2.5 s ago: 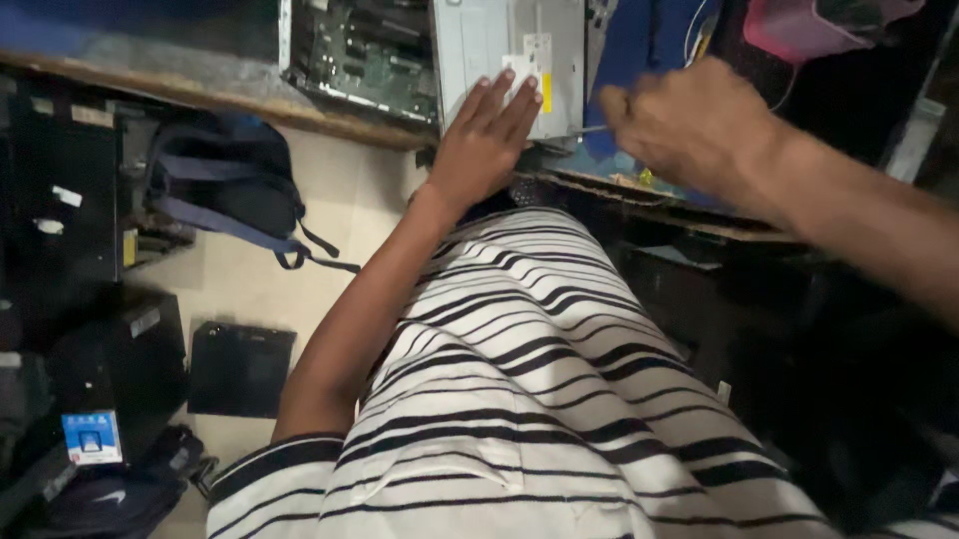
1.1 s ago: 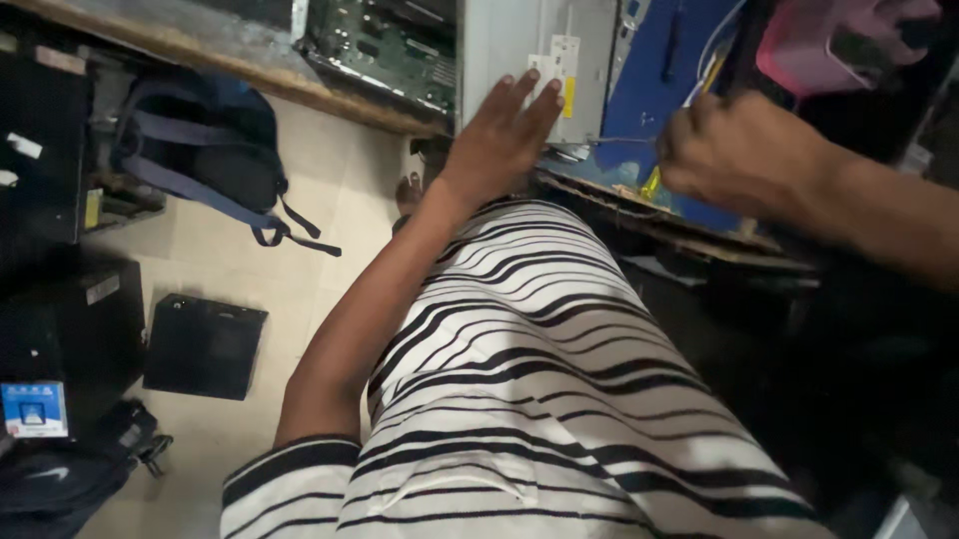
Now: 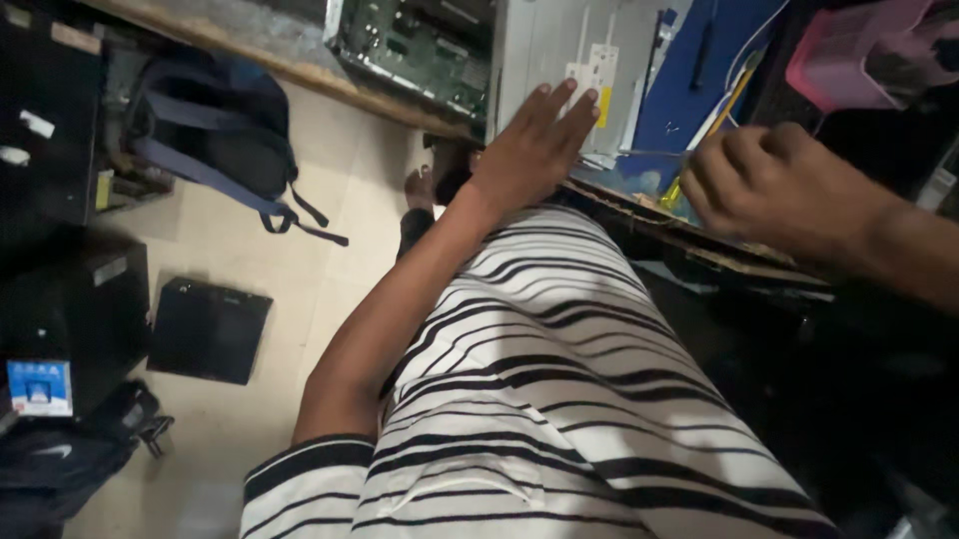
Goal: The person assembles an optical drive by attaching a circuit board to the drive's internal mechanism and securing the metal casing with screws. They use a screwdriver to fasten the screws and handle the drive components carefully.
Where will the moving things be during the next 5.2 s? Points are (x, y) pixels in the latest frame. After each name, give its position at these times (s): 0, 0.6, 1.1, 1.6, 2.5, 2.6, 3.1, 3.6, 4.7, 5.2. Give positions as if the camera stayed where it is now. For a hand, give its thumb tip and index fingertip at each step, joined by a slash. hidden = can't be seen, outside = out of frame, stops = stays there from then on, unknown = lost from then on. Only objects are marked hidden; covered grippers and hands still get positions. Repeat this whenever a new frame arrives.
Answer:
silver optical drive: (569, 78) (576, 75) (570, 76) (572, 83) (573, 76) (579, 73) (580, 76) (575, 79) (596, 70) (611, 71)
green-handled screwdriver: (683, 154) (693, 161) (683, 147) (695, 165) (710, 161) (721, 157) (710, 150) (703, 135) (708, 121) (714, 125)
left hand: (577, 136)/(599, 97) (567, 147)/(594, 108) (572, 143)/(596, 100) (571, 147)/(597, 105) (576, 150)/(603, 105) (576, 149)/(602, 105) (578, 142)/(601, 97) (582, 141)/(607, 95) (583, 155)/(608, 107) (595, 167)/(613, 119)
right hand: (746, 179)/(714, 147) (750, 175)/(744, 154) (735, 170)/(723, 137) (730, 185)/(724, 141) (748, 182)/(765, 147) (709, 162)/(733, 152) (770, 166)/(760, 120) (773, 154)/(737, 114) (694, 135)/(702, 129) (700, 140)/(708, 132)

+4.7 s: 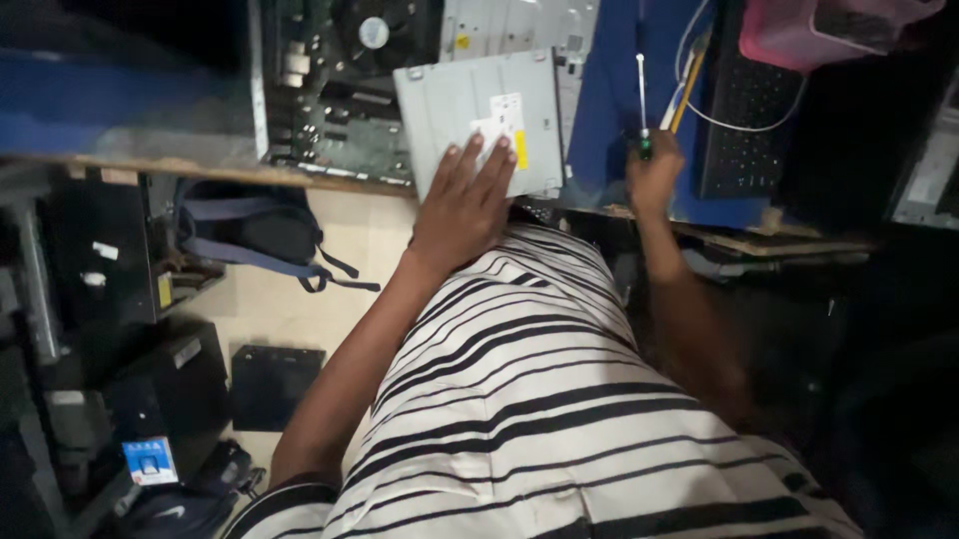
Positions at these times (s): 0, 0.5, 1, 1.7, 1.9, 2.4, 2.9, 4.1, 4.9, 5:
silver optical drive: (481, 129) (488, 129) (451, 150) (451, 150) (451, 150) (451, 150) (451, 150) (466, 173) stops
green-handled screwdriver: (644, 127) (648, 131) (618, 164) (566, 224) (568, 226) (537, 215) (534, 161) (485, 120) (413, 103) (391, 103)
small silver screw: hidden hidden (573, 200) (455, 164) (457, 167) (429, 174) (414, 180) (376, 120) (344, 117) (337, 120)
left hand: (502, 198)/(507, 154) (507, 209)/(510, 166) (549, 214)/(580, 188) (448, 168)/(451, 159) (455, 172)/(458, 164) (431, 182)/(432, 171) (425, 186)/(422, 172) (414, 142)/(402, 140) (417, 141)/(405, 148) (416, 140)/(405, 149)
right hand: (635, 143)/(640, 136) (638, 147)/(644, 138) (569, 201)/(567, 196) (586, 259)/(598, 215) (590, 264)/(597, 223) (584, 225)/(586, 200) (591, 142)/(620, 121) (519, 119)/(568, 106) (447, 118)/(457, 72) (416, 118)/(417, 86)

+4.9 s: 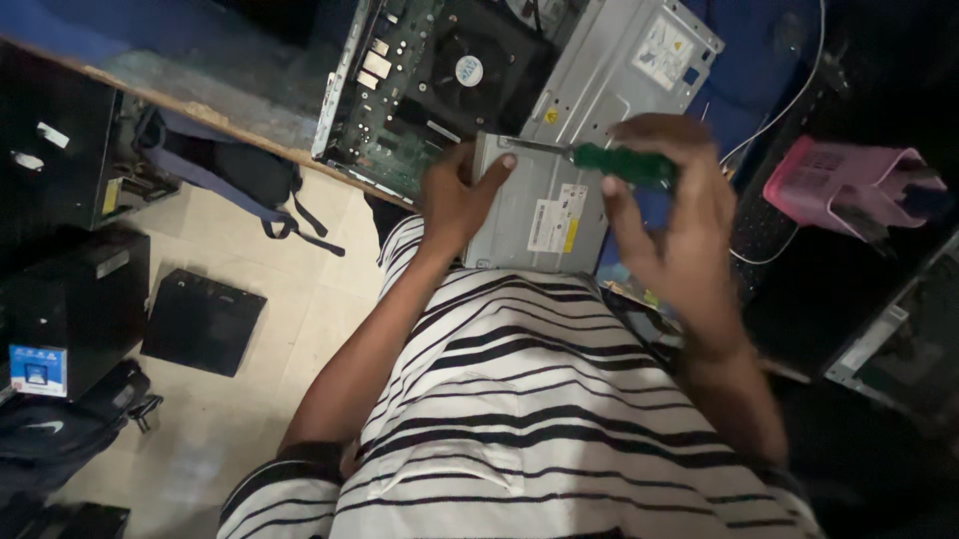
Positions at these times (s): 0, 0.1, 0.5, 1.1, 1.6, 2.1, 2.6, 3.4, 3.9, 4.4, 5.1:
silver optical drive: (542, 205) (539, 204) (539, 199) (539, 201) (579, 202) (618, 157) (659, 152) (663, 146) (679, 147) (719, 158) (700, 153)
green-handled screwdriver: (577, 154) (558, 147) (534, 129) (552, 138) (690, 288) (706, 307) (697, 341) (694, 329) (696, 349) (734, 357) (717, 361)
left hand: (512, 160)/(491, 159) (511, 158)/(491, 160) (507, 153)/(488, 150) (510, 155)/(483, 159) (567, 214)/(505, 172) (595, 249)/(542, 200) (610, 281)/(575, 221) (613, 266)/(601, 208) (616, 283)/(583, 226) (625, 276)/(695, 234) (618, 276)/(618, 215)
right hand: (603, 180)/(638, 146) (575, 169)/(593, 143) (543, 152)/(549, 108) (565, 163)/(590, 132) (752, 310)/(787, 308) (719, 353)/(775, 318) (705, 397)/(722, 351) (732, 363)/(740, 333) (726, 384)/(756, 344) (761, 367)/(787, 341) (763, 405)/(746, 357)

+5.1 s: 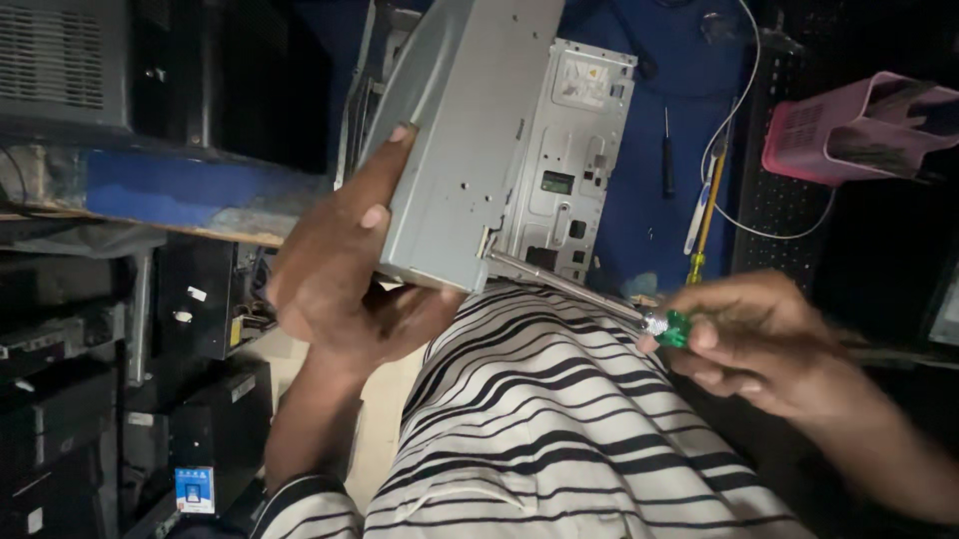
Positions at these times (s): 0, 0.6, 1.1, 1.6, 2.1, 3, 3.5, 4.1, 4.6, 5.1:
silver optical drive: (457, 142) (525, 161) (472, 139) (470, 129) (470, 124) (458, 135) (457, 146) (494, 160) (502, 205) (516, 218)
green-handled screwdriver: (638, 317) (663, 320) (656, 308) (619, 303) (626, 276) (615, 293) (623, 299) (553, 304) (685, 228) (660, 219)
left hand: (470, 252)/(377, 198) (504, 298)/(416, 205) (482, 234)/(411, 162) (472, 222)/(395, 186) (477, 232)/(396, 177) (464, 238)/(397, 195) (453, 242)/(408, 180) (458, 182)/(403, 174) (439, 168)/(424, 176) (458, 185)/(453, 198)
right hand: (682, 348)/(671, 309) (705, 334)/(678, 289) (688, 334)/(685, 297) (656, 300)/(643, 299) (668, 312)/(676, 263) (635, 325)/(657, 297) (646, 324)/(656, 289) (576, 308)/(563, 317) (661, 242)/(671, 241) (650, 233)/(665, 223)

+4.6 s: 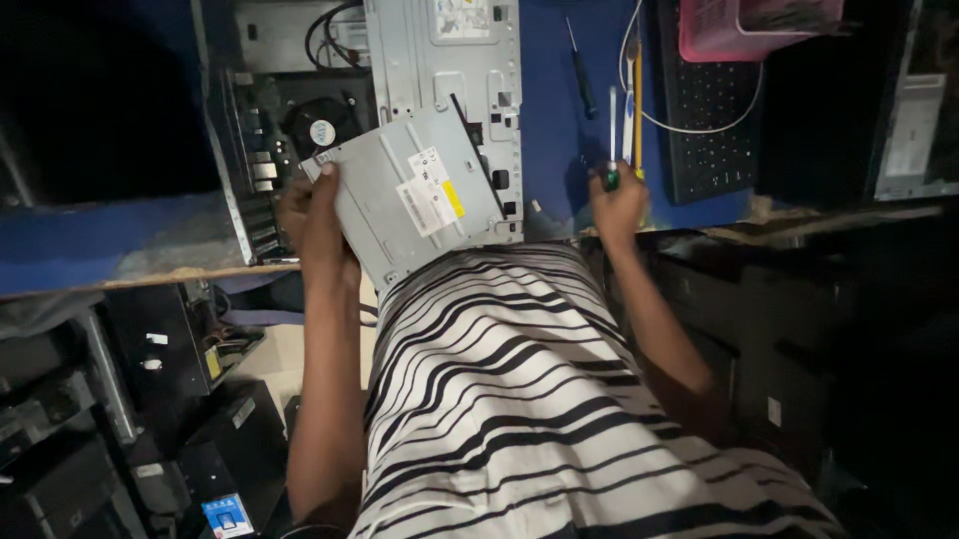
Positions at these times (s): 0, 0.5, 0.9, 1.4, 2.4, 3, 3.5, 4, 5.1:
silver optical drive: (408, 192) (430, 199) (424, 202) (424, 202) (424, 202) (424, 202) (424, 202) (424, 202) (447, 227)
green-handled screwdriver: (613, 157) (588, 153) (588, 166) (506, 196) (494, 242) (488, 242) (505, 229) (521, 221) (602, 188)
small silver screw: hidden hidden hidden (490, 235) (370, 199) (373, 203) (385, 197) (397, 181) (513, 106)
left hand: (327, 172)/(316, 185) (358, 182)/(359, 196) (397, 213)/(346, 192) (477, 232)/(472, 220) (356, 202)/(362, 196) (366, 200)/(369, 202) (384, 201)/(381, 194) (404, 189)/(402, 182) (456, 224)/(410, 172)
right hand: (594, 178)/(603, 174) (582, 171)/(594, 156) (568, 197)/(567, 200) (503, 234)/(490, 229) (527, 271)/(519, 231) (526, 266)/(508, 237) (534, 241)/(524, 222) (550, 235)/(544, 214) (624, 214)/(622, 192)

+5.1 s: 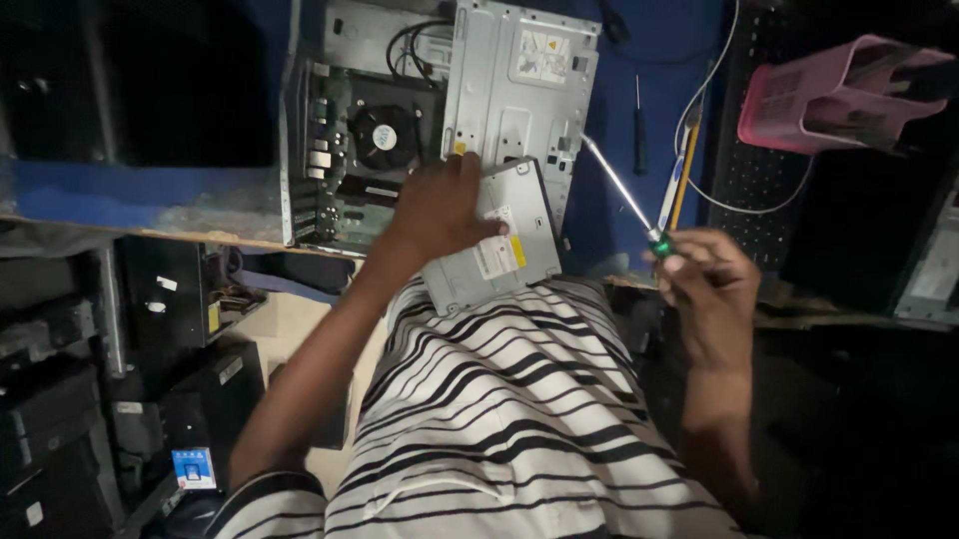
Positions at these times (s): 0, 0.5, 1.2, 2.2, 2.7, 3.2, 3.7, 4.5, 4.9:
silver optical drive: (489, 235) (460, 197) (382, 135) (412, 144) (406, 145) (407, 141) (401, 142) (400, 146) (410, 153)
green-handled screwdriver: (650, 231) (658, 282) (615, 313) (613, 308) (600, 298) (597, 295) (608, 277) stops
small silver screw: (584, 138) (571, 187) (472, 197) (487, 202) (486, 210) stops
left hand: (500, 234)/(467, 176) (450, 201)/(420, 144) (455, 182)/(354, 136) (448, 199)/(368, 125) (441, 201)/(355, 129) (439, 217)/(358, 150) (431, 217)/(361, 169) (434, 213)/(360, 166) (436, 219)/(368, 177)
right hand: (667, 259)/(669, 239) (679, 316)/(691, 289) (635, 345)/(672, 318) (626, 330)/(671, 308) (599, 316)/(639, 289) (591, 309)/(640, 286) (619, 287)/(642, 268) (610, 293)/(650, 267) (612, 291)/(637, 262)

